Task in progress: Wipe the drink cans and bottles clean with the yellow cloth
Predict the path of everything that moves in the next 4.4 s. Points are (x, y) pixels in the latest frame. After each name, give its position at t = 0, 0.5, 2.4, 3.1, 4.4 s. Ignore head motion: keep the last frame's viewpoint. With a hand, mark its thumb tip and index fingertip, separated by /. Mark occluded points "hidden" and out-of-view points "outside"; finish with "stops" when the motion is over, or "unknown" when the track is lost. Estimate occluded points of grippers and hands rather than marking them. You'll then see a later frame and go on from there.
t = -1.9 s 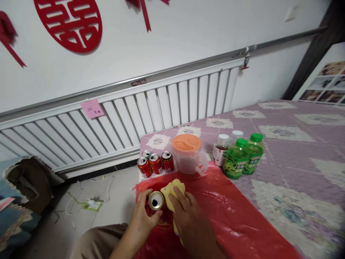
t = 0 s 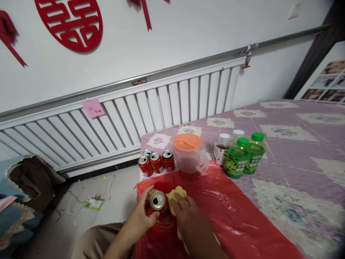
yellow cloth: (177, 199) (179, 211) hidden (209, 207) (209, 206)
right hand: (179, 209)/(169, 199) (183, 223)/(170, 214) unknown

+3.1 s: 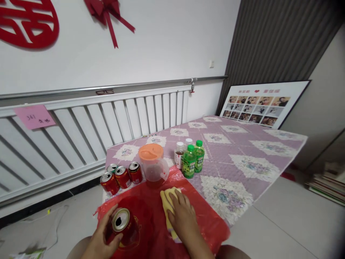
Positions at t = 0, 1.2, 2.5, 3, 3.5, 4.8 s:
yellow cloth: (171, 207) (170, 207) (170, 205) (165, 205) (142, 224) (144, 226)
left hand: (118, 229)/(116, 207) (122, 233)/(121, 205) (128, 230)/(123, 205) (128, 228)/(124, 205) (128, 226)/(124, 205) (118, 233)/(125, 206)
right hand: (173, 210)/(168, 193) (172, 209)/(171, 193) (170, 206)/(171, 191) (171, 207)/(166, 190) (143, 225)/(138, 206) (141, 230)/(135, 221)

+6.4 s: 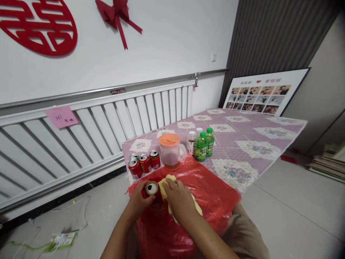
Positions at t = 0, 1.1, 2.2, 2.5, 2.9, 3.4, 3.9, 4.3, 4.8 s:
yellow cloth: (170, 191) (172, 200) (169, 188) (170, 194) (168, 187) (171, 195) (171, 194) (169, 190) (169, 191)
right hand: (169, 192)/(163, 185) (170, 201)/(164, 198) (167, 187)/(162, 183) (166, 193)/(163, 193) (166, 188)/(160, 184) (166, 194)/(163, 193) (166, 194)/(163, 194) (167, 190)/(160, 185) (167, 192)/(161, 188)

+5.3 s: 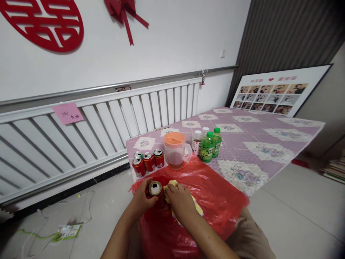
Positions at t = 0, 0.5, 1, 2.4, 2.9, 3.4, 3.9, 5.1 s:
yellow cloth: (174, 194) (173, 194) (173, 210) (173, 201) (178, 209) (192, 193) (192, 189) (192, 181)
left hand: (156, 198)/(154, 179) (155, 198)/(154, 179) (156, 198)/(154, 178) (156, 198)/(155, 178) (156, 198)/(155, 178) (155, 198)/(154, 178) (154, 199)/(154, 180) (157, 197)/(146, 178)
right hand: (170, 196)/(166, 193) (171, 194)/(165, 189) (170, 207)/(163, 206) (170, 195)/(165, 194) (182, 208)/(169, 193) (192, 189)/(187, 176) (192, 193)/(190, 180) (192, 193)/(190, 181)

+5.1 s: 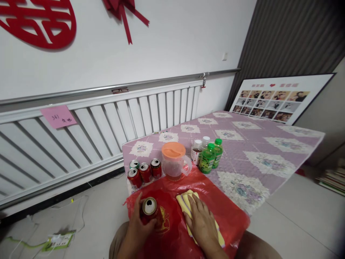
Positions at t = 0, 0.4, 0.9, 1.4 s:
red can with gold top: (151, 211) (152, 208) (177, 211) (211, 212)
yellow cloth: (192, 211) (195, 212) (217, 212) (217, 212)
left hand: (152, 217)/(141, 193) (153, 214)/(141, 189) (179, 220)/(161, 189) (213, 227)/(190, 187)
right hand: (190, 210)/(188, 196) (189, 211)/(190, 195) (184, 225)/(182, 200) (209, 223)/(212, 203)

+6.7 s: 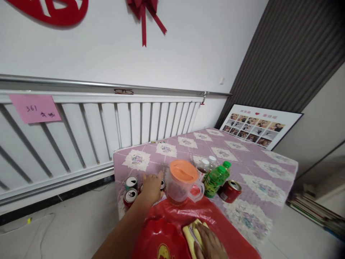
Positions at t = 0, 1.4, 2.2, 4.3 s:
yellow cloth: (194, 236) outside outside outside
red can with silver top: (161, 187) (160, 251) (159, 250) (157, 249)
left hand: (161, 193)/(161, 172) outside/(160, 219) outside/(156, 226) outside/(154, 228)

